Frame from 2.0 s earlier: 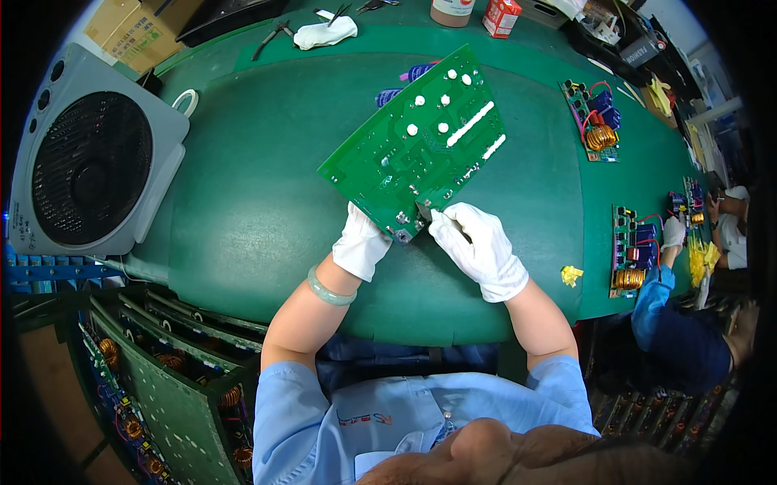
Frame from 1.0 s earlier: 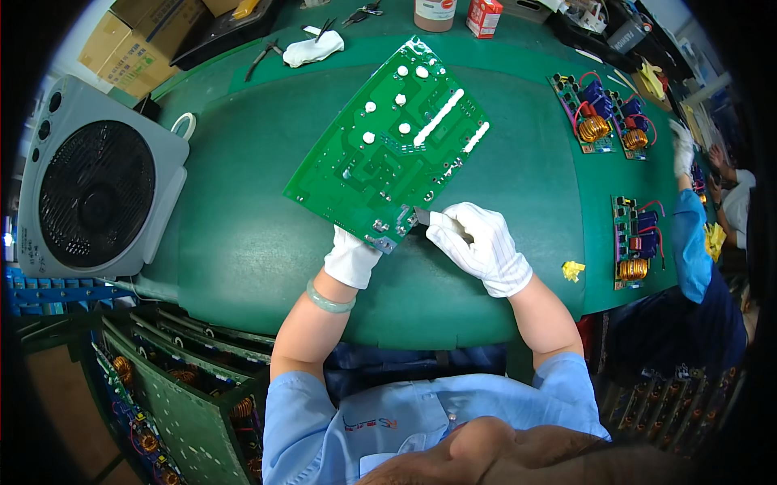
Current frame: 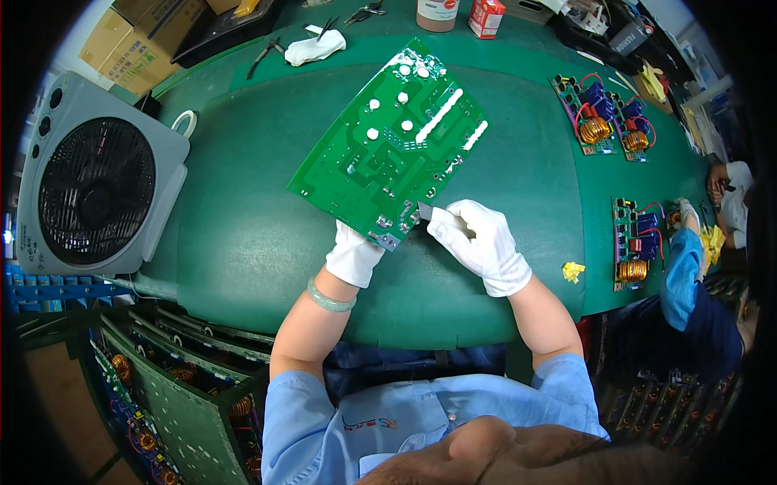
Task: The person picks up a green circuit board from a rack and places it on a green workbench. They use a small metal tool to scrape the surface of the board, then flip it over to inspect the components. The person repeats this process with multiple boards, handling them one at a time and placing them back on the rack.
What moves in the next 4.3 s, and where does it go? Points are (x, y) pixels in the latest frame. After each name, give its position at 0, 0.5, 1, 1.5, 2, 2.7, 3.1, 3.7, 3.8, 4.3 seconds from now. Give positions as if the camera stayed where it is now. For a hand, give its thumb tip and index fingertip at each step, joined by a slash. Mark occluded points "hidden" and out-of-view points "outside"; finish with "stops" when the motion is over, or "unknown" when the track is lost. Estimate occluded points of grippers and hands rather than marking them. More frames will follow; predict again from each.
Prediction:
green circuit board with copper coil and blue capacitors: (393, 144) (388, 143) (399, 144) (367, 135) (368, 141) (335, 114) (347, 104) (392, 159) (391, 163) (386, 168)
small utility knife with metal blade: (438, 215) (487, 186) (425, 249) (490, 195) (452, 204) hidden hidden hidden hidden (439, 150)
left hand: (353, 174)/(383, 162) (339, 163)/(382, 135) (368, 173)/(395, 158) (324, 159)/(365, 128) (325, 166)/(363, 134) (378, 150)/(379, 126) (370, 158)/(366, 138) (333, 158)/(356, 158) (330, 160)/(351, 157) (344, 146)/(367, 142)
right hand: (434, 228)/(449, 220) (480, 192)/(497, 151) (412, 275)/(425, 187) (469, 195)/(482, 184) (446, 213)/(448, 187) (453, 171)/(437, 150) (520, 245)/(511, 224) (548, 136)/(547, 115) (533, 133)/(535, 114) (449, 170)/(462, 139)

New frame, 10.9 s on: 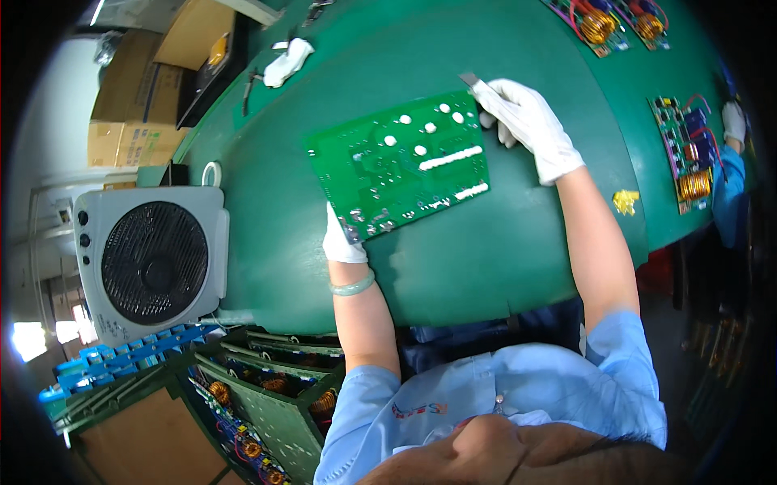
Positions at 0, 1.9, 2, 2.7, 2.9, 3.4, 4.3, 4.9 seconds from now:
green circuit board with copper coil and blue capacitors: hidden (335, 155) (337, 152) (276, 113) stops
small utility knife with metal blade: (482, 91) (497, 85) (499, 85) (501, 78) (496, 83) (508, 75) hidden hidden
green circuit board with copper coil and blue capacitors: (686, 152) (686, 152) (686, 152) (686, 152) (686, 152) (686, 152) (687, 145) (552, 155)
right hand: (477, 88)/(479, 102) (488, 92)/(483, 90) (489, 91)/(485, 89) (493, 82)/(488, 85) (492, 92)/(486, 91) (497, 83)/(497, 83) (670, 163)/(698, 150) (585, 180)/(590, 125)

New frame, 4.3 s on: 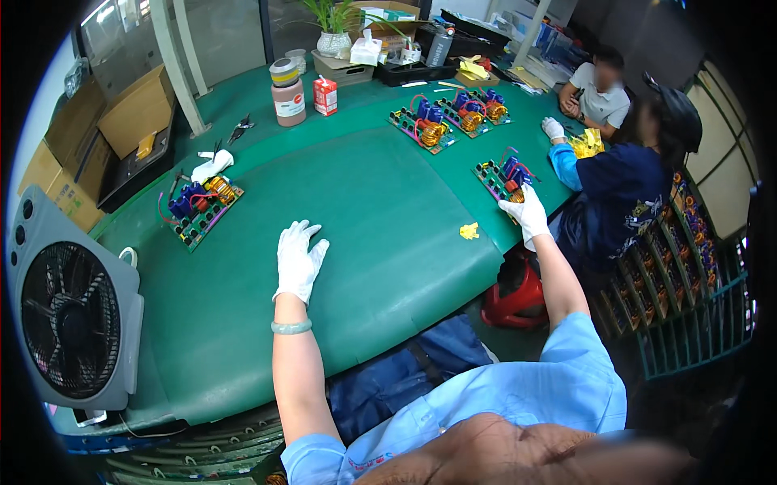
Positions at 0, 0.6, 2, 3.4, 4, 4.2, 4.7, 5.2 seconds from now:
small utility knife with metal blade: hidden hidden hidden hidden hidden hidden (412, 169) (379, 193)
green circuit board with copper coil and blue capacitors: (507, 182) (410, 207) (346, 246) (348, 253) (343, 210) stops
left hand: (325, 243)/(316, 228) (311, 224)/(293, 204) (293, 231)/(300, 221) (296, 232)/(298, 219) (278, 226)/(275, 212) (276, 225)/(275, 217) (224, 234)/(223, 228) (232, 232)/(234, 226)
right hand: (500, 202)/(520, 184) (435, 222)/(431, 190) (382, 243)/(357, 215) (382, 249)/(357, 218) (363, 226)/(360, 193) (367, 230)/(358, 201) (394, 174)/(395, 162) (374, 196)/(372, 194)

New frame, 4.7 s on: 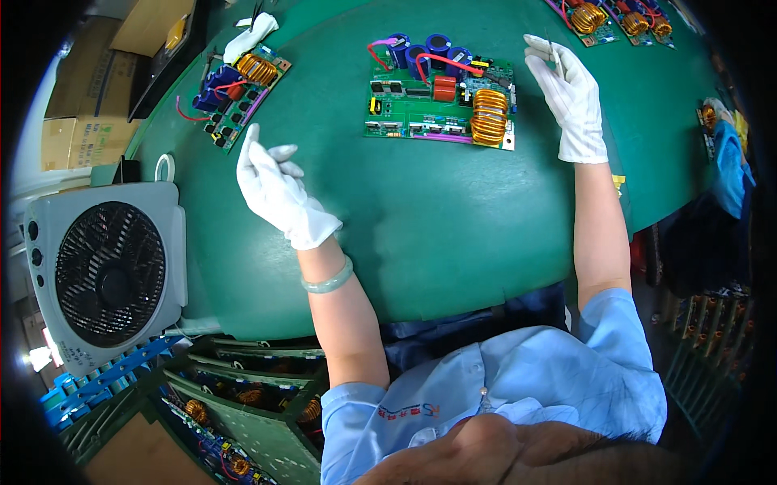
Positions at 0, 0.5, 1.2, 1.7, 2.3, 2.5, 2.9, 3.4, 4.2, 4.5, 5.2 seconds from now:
small utility knife with metal blade: (557, 62) (503, 85) (511, 86) (512, 97) (511, 98) (510, 90) (510, 113) (517, 104) (529, 69) (525, 69) (441, 146)
green circuit board with copper coil and blue capacitors: (441, 101) (441, 99) (404, 144) (404, 144) (400, 141) (410, 141) (425, 158) (427, 148) (425, 154) (424, 154) (472, 228)
left hand: (252, 146)/(255, 131) (262, 142)/(270, 126) (248, 165)/(263, 150) (361, 169)/(370, 150) (399, 204)/(393, 158) (399, 211)/(402, 160) (363, 162)/(370, 137) (438, 200)/(454, 194) (392, 159)/(353, 113) (402, 169)/(365, 122) (446, 220)/(419, 168)
right hand: (530, 60)/(533, 42) (496, 89)/(491, 82) (488, 90)/(475, 84) (487, 102)/(481, 97) (485, 103)/(479, 98) (483, 94)/(478, 88) (481, 124)/(464, 118) (512, 127)/(500, 142) (503, 78)/(478, 69) (495, 74)/(475, 74) (448, 173)/(456, 157)

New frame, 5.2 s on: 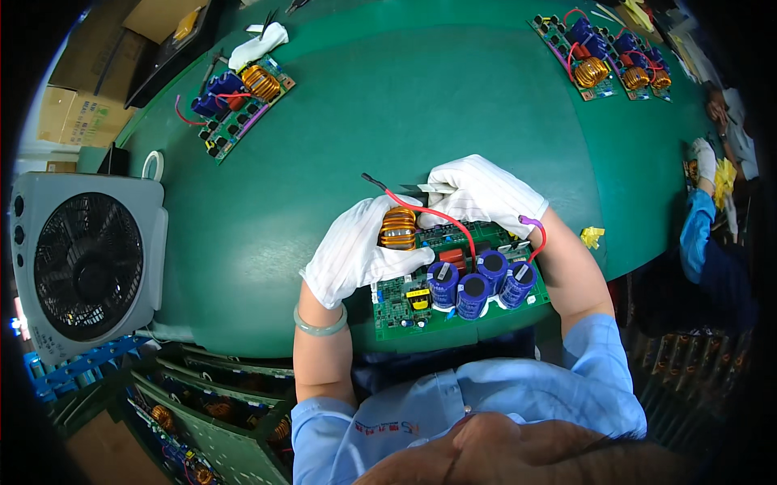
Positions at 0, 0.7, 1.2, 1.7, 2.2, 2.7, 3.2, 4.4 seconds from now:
small utility knife with metal blade: (432, 188) (450, 195) (473, 183) (466, 180) (469, 181) (473, 182) (477, 183) (530, 155)
green circuit board with copper coil and blue capacitors: (453, 269) (437, 275) (434, 274) (428, 275) (420, 269) (405, 254) (413, 247) (430, 192)
left hand: (430, 261)/(409, 207) (407, 263)/(396, 214) (400, 261)/(390, 214) (390, 260)/(389, 213) (386, 247)/(380, 206) (383, 235)/(372, 203) (385, 240)/(375, 205) (369, 195)/(371, 178)
right hand: (436, 215)/(445, 199) (445, 215)/(481, 203) (475, 213)/(487, 197) (467, 212)/(487, 196) (463, 243)/(469, 226) (448, 237)/(470, 210) (476, 229)/(488, 210) (499, 174)/(485, 164)

